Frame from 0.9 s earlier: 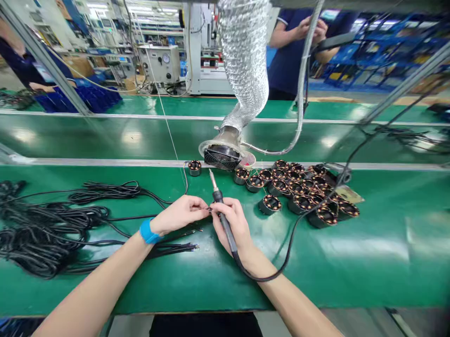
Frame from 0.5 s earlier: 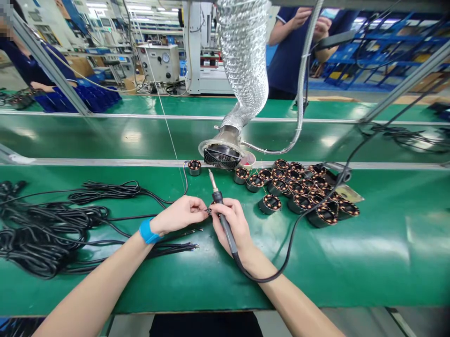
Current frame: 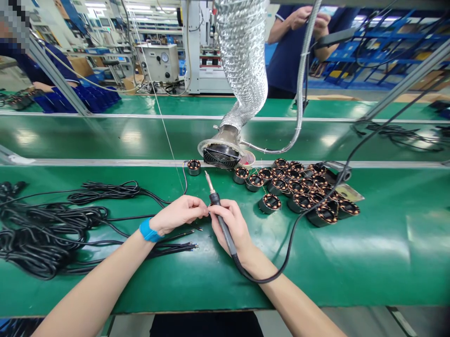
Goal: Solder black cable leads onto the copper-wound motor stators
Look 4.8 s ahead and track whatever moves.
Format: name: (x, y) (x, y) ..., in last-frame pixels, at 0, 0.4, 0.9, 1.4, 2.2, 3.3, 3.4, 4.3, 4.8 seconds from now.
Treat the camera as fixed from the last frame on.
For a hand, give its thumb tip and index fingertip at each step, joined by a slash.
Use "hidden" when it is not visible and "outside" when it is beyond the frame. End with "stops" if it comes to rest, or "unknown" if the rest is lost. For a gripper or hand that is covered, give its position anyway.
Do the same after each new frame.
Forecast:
soldering iron: (221, 217) (224, 217) (232, 215) (231, 215) (228, 214) (281, 238) (278, 235) (227, 213) (278, 240)
right hand: (215, 217)/(206, 208) (217, 216)/(211, 206) (223, 212)/(219, 202) (222, 213)/(218, 202) (219, 215)/(215, 204) (259, 219)/(244, 224) (256, 215)/(242, 217) (214, 219)/(215, 195) (255, 222)/(240, 227)

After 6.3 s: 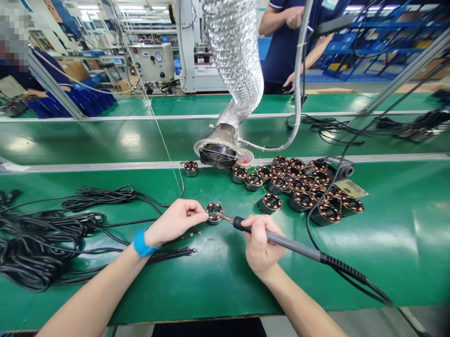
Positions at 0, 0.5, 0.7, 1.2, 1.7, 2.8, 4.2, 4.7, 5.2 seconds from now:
soldering iron: (279, 240) (280, 240) (278, 241) (232, 220) (227, 219) (227, 219) (228, 221) (222, 231) (251, 227)
thin solder wire: (160, 129) (160, 130) (159, 131) (158, 132) (158, 129) (154, 130) (154, 131) (151, 112) (163, 125)
left hand: (212, 217)/(205, 223) (211, 216)/(205, 223) (211, 216)/(205, 223) (210, 216)/(205, 223) (204, 218)/(197, 221) (208, 217)/(205, 218) (209, 211)/(206, 220) (210, 209)/(204, 221) (207, 192)/(204, 202)
right hand: (255, 220)/(240, 224) (255, 221)/(239, 224) (252, 219)/(239, 221) (216, 221)/(218, 195) (217, 220)/(211, 201) (217, 220)/(212, 203) (216, 220)/(212, 203) (215, 223)/(206, 211) (240, 219)/(235, 205)

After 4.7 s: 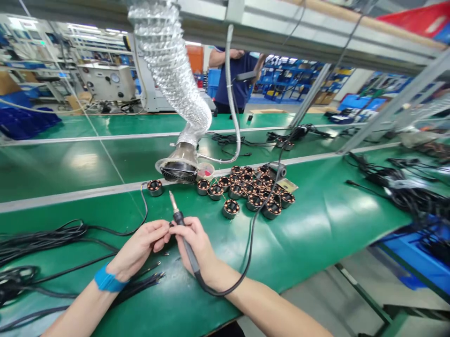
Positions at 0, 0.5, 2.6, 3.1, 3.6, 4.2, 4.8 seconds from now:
soldering iron: (187, 244) (210, 234) hidden hidden (234, 215) (237, 233) (233, 232)
copper-wound stator: (174, 227) (177, 222) (141, 144) (110, 144) stops
copper-wound stator: (155, 187) (155, 187) (138, 145) (102, 142) stops
copper-wound stator: (231, 209) (231, 209) hidden hidden (221, 224) stops
bundled black cable: (39, 240) (39, 240) (39, 240) (52, 213) (9, 149) stops
thin solder wire: (98, 139) (107, 133) hidden hidden hidden (75, 93) (75, 93)
left hand: (173, 225)/(168, 238) (169, 209)/(169, 219) (159, 156)/(157, 150) (43, 235)/(55, 220) (68, 232)/(78, 218) (116, 248)/(122, 247) (143, 233)/(139, 236)
right hand: (181, 238)/(169, 228) (201, 228)/(194, 217) unknown

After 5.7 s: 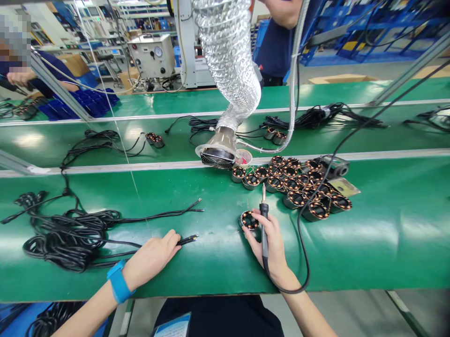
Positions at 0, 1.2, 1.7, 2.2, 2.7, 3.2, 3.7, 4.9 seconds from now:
soldering iron: (264, 233) (240, 230) (230, 214) (233, 223) (235, 231) (235, 229) (235, 231) (228, 216)
copper-wound stator: (250, 221) (228, 223) (221, 224) (222, 231) (219, 226) (220, 224) (221, 225) (213, 210)
bundled black cable: (86, 220) (86, 220) (86, 220) (86, 220) (86, 220) (86, 220) (96, 222) (92, 220)
left hand: (178, 246)/(176, 244) (224, 217)/(212, 225) unknown
right hand: (248, 226)/(253, 214) (224, 235)/(227, 217) (217, 234)/(218, 222) (216, 245)/(220, 225) (219, 235)/(221, 221) (220, 232)/(222, 219) (220, 235)/(222, 219) (215, 216)/(215, 204)

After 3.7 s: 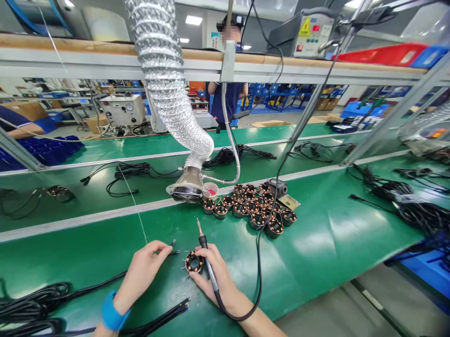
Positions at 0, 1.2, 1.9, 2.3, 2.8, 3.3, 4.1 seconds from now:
soldering iron: (209, 265) (200, 250) (194, 251) (189, 263) (188, 258) (197, 248) (217, 259)
copper-wound stator: (195, 262) (185, 247) (181, 247) (177, 250) (177, 248) (179, 249) (181, 249)
thin solder wire: (130, 192) (130, 192) (130, 192) (130, 192) (130, 192) (130, 169) (131, 170)
left hand: (173, 249)/(171, 256) (171, 256)/(177, 250) (171, 250)/(176, 257) (170, 250)/(172, 255) (170, 260)/(172, 266) (170, 239)/(170, 247) (171, 238)/(171, 245)
right hand: (195, 275)/(194, 255) (187, 254)/(186, 240) (179, 251)/(180, 244) (171, 264)/(173, 252) (176, 254)/(171, 252) (190, 241)/(186, 232) (200, 248)/(191, 250)

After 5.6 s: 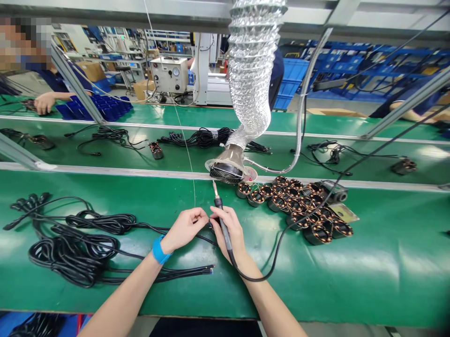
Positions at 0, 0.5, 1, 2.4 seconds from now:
soldering iron: (224, 227) (227, 234) (255, 260) (258, 255)
right hand: (216, 219)/(211, 208) (219, 225)/(215, 215) (242, 240)/(229, 242) (246, 236)/(231, 236)

